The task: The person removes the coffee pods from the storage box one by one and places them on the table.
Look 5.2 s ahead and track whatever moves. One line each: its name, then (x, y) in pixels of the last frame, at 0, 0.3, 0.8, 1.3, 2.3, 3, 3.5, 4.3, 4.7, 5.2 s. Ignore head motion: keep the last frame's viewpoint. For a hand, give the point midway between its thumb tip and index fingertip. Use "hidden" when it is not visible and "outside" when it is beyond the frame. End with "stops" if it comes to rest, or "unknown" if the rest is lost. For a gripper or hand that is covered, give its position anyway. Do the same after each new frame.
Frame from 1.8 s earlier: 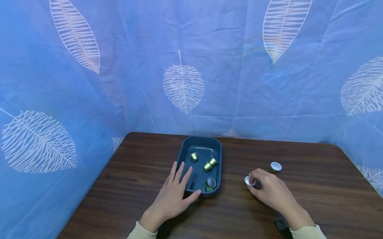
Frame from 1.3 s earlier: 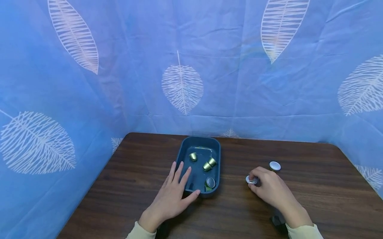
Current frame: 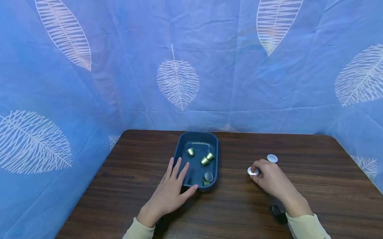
green-gold coffee pod with silver lid: (253, 172) (253, 170) (254, 169) (254, 167) (260, 172) (260, 170) (259, 168) (257, 163) (257, 159) (256, 159)
right hand: (255, 176) (256, 175) (255, 176) (258, 174) (261, 175) (261, 175) (263, 174) (260, 173) (259, 171) (255, 172)

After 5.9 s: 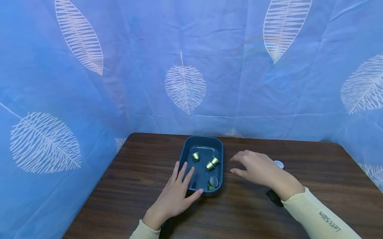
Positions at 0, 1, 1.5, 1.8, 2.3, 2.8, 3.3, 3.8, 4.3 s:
right hand: (236, 168) (220, 162) (218, 163) (218, 164) (217, 165) (217, 163) stops

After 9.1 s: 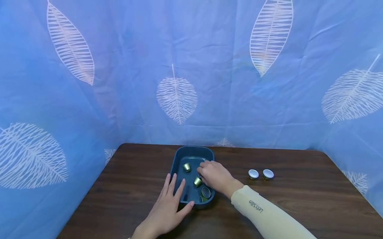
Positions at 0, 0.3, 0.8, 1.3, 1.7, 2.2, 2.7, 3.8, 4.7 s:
green-gold coffee pod with silver lid: (200, 175) (200, 175) (200, 176) (199, 175) (203, 169) (213, 164) (235, 171) (259, 183) (264, 188)
right hand: (204, 178) (204, 177) (204, 177) (203, 175) (208, 172) (219, 168) (241, 177) (265, 190) (271, 194)

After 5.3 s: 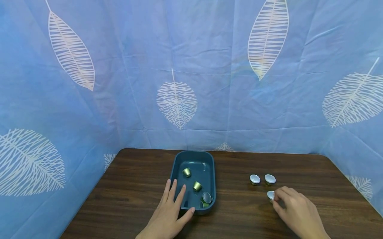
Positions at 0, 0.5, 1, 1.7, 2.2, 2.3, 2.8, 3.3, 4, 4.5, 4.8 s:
right hand: (278, 204) (280, 207) (276, 203) (275, 200) (274, 199) (273, 198) (259, 191) (242, 184) (217, 176) (203, 171) (201, 172)

